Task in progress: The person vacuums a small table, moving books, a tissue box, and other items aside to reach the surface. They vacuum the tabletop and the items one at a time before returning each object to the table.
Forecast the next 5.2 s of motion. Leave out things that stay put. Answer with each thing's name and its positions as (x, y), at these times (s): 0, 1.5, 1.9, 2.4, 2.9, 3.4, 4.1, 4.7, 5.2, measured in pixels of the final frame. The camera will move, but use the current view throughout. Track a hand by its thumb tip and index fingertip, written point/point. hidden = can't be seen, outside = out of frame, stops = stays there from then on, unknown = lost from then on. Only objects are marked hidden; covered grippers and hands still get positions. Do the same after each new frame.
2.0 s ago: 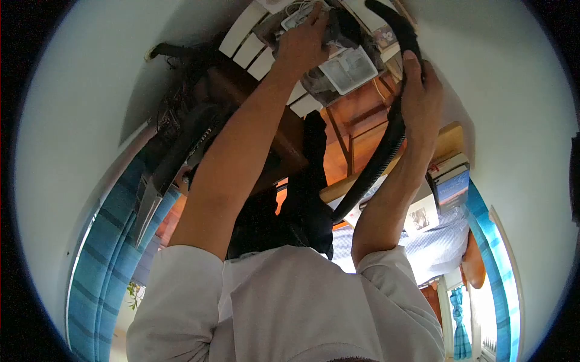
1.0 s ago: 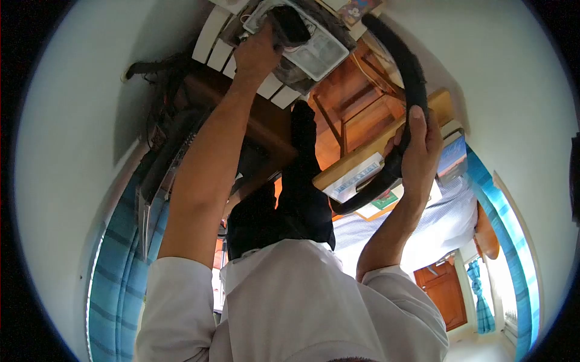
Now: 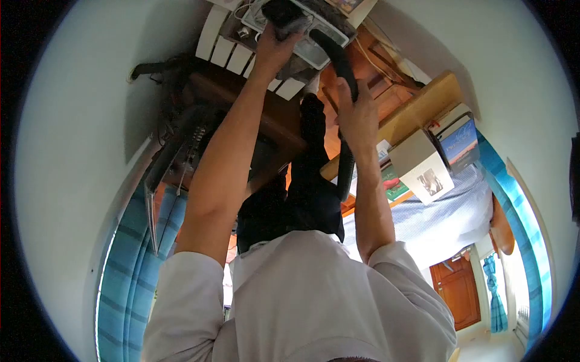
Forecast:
black vacuum hose with handle: (349, 83) (335, 78) (355, 69) (379, 58) (364, 120) (340, 106) (340, 95) (324, 82) (314, 41)
gray vacuum brush attachment: (284, 16) (260, 20) (262, 17) (258, 14) (226, 17) (270, 14) (238, 17) (244, 7) (239, 9)
left hand: (297, 28)/(283, 20) (281, 12)/(284, 10) (285, 18)/(274, 14) (276, 12)/(273, 12) outside/(241, 3) (275, 3)/(289, 9) (247, 4)/(245, 7) (259, 4)/(255, 11) (256, 9)/(256, 15)
right hand: (342, 85)/(348, 90) (329, 67)/(340, 75) (346, 61)/(350, 73) (376, 53)/(371, 67) (363, 124)/(356, 119) (330, 112)/(338, 108) (329, 98)/(332, 98) (317, 76)/(320, 84) (305, 37)/(312, 50)

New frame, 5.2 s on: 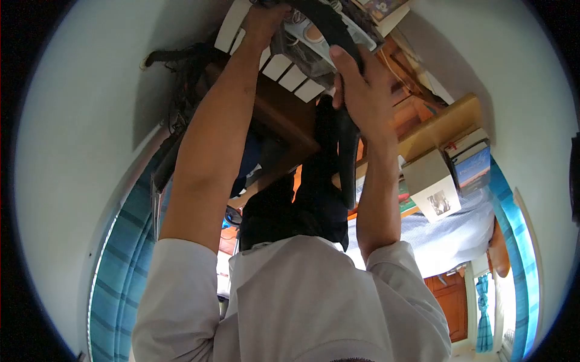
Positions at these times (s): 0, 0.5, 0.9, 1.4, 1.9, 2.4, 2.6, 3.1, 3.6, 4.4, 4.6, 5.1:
black vacuum hose with handle: (346, 50) (374, 117) (395, 93) (420, 4) (441, 80) (401, 36) (404, 57) (442, 115) (433, 105) (465, 73) (468, 68) (471, 63)
gray vacuum brush attachment: (266, 3) (255, 2) outside outside (412, 11) outside outside (425, 33) (403, 26) outside outside outside
left hand: (283, 5)/(283, 11) outside outside/(363, 1) (365, 2)/outside (359, 2)/outside outside outside outside (363, 4)/outside outside outside outside
right hand: (338, 44)/(342, 58) (366, 117)/(363, 122) (381, 86)/(385, 79) (410, 1)/outside (433, 83)/(451, 67) (394, 37)/(415, 19) (394, 55)/(417, 33) (429, 109)/(446, 96) (429, 96)/(434, 89) (461, 74)/(459, 61) (461, 65)/(461, 54) (465, 59)/(465, 51)

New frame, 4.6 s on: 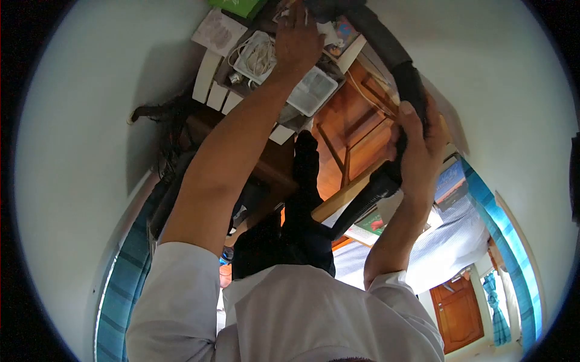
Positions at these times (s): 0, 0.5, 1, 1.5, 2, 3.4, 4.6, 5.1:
black vacuum hose with handle: (414, 98) (419, 90) (393, 63) (424, 164) (415, 173) (354, 262) (385, 314) (388, 322)
gray vacuum brush attachment: (346, 8) (355, 9) (334, 8) (400, 75) (399, 89) (343, 177) (419, 272) (417, 258)
white square card: (322, 32) (319, 24) (325, 37) (325, 29) (313, 18) stops
left hand: (319, 29)/(308, 8) (311, 15)/outside (308, 22)/(299, 6) (319, 21)/outside (341, 50)/(343, 20) (307, 130)/(310, 128) (394, 205)/(390, 184) (322, 72)/(316, 67)
right hand: (404, 99)/(408, 83) (410, 90)/(413, 77) (383, 62)/(385, 53) (420, 158)/(423, 150) (409, 170)/(411, 159) (346, 263)/(364, 237) (382, 313)/(391, 305) (386, 320)/(397, 308)

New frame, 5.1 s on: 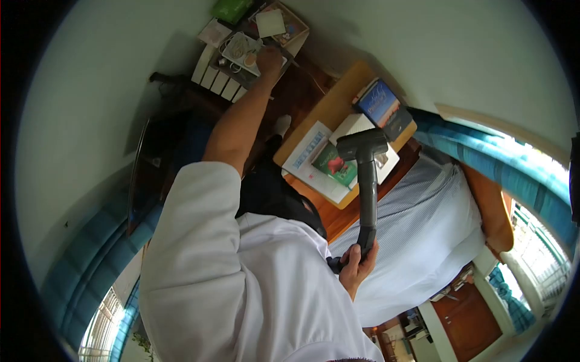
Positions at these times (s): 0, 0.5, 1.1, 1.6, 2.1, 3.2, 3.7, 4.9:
black vacuum hose with handle: (364, 248) (374, 203) (403, 261) (401, 294) (400, 286) (391, 237) (378, 209) (378, 193)
gray vacuum brush attachment: (363, 148) (356, 102) (435, 145) (450, 215) (446, 207) (394, 124) (360, 98) (350, 86)
white square card: (270, 24) (270, 24) (270, 24) (270, 24) (270, 24) (270, 24) (276, 18) (281, 10)
blue striped curtain: (494, 158) (494, 158) (494, 158) (483, 171) (473, 177) (506, 166) stops
left hand: (274, 46)/(272, 46) (263, 29)/(259, 25) (386, 77)/(387, 60) (468, 189)/(482, 172) (448, 182)/(452, 180) (278, 32)/(277, 36) (275, 23)/(261, 27) (279, 14)/(272, 15)
right hand: (359, 242)/(370, 229) (366, 198)/(379, 182) (395, 253)/(415, 240) (403, 291)/(408, 279) (400, 282)/(409, 272) (383, 232)/(393, 219) (368, 202)/(381, 191) (367, 185)/(382, 179)

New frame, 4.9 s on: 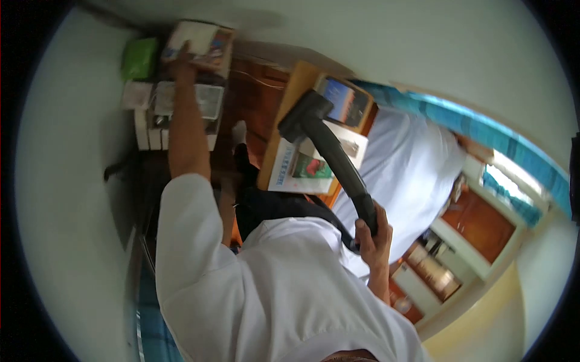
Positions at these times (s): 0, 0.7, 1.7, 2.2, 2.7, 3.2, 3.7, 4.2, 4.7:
black vacuum hose with handle: (369, 217) (415, 226) (403, 239) (394, 232) (320, 118) (257, 71) (258, 89) (296, 116) (280, 95)
gray vacuum brush attachment: (309, 119) (420, 148) (420, 186) (386, 167) (236, 60) (196, 54) (194, 63) (226, 63) (211, 64)
colorful flat wooden box: (198, 47) (332, 148) (349, 102) (354, 109) stops
white square card: (192, 38) (331, 135) (344, 94) (355, 101) stops
red hardcover book: hidden (192, 53) (192, 53) (192, 53) (192, 53) (192, 53) (192, 53) (193, 52) (221, 90)
left hand: (191, 41)/(184, 43) (327, 138)/(311, 122) (342, 95)/(326, 90) (267, 98)/(250, 92) (184, 114)/(177, 130) (189, 133)/(182, 140) (202, 50)/(181, 71) (198, 52)/(183, 75) (220, 97)/(208, 91)
right hand: (359, 217)/(367, 199) (414, 225)/(413, 214) (401, 242)/(403, 230) (390, 235)/(390, 222) (313, 127)/(314, 129) (251, 75)/(260, 83) (253, 93)/(260, 100) (290, 120)/(293, 123) (276, 99)/(280, 105)

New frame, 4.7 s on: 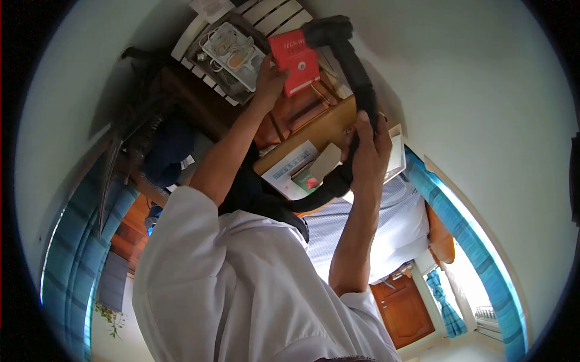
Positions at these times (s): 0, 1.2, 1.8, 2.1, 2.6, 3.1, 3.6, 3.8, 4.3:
black vacuum hose with handle: (367, 110) (381, 238) (370, 285) (372, 285) (369, 299) (384, 297) (373, 306) (369, 305) (371, 292)
gray vacuum brush attachment: (333, 35) (358, 161) (323, 218) (310, 235) (319, 260) (401, 237) (413, 250) (410, 249) (394, 213)
red hardcover book: (295, 61) (257, 79) (226, 147) (300, 227) (321, 213) (339, 183) (399, 170) (392, 169) (389, 159)
left hand: (288, 65)/(280, 52) (226, 77)/(236, 53) (250, 109)/(280, 121) (321, 181)/(361, 202) (332, 180)/(363, 193) (340, 158)/(339, 153) (393, 158)/(390, 148) (388, 159)/(384, 150) (331, 106)/(327, 102)
right hand: (363, 112)/(357, 118) (377, 242)/(373, 228) (369, 288)/(368, 272) (371, 295)/(368, 274) (364, 307)/(365, 285) (382, 302)/(385, 286) (374, 307)/(375, 296) (370, 306)/(369, 297) (373, 292)/(368, 285)

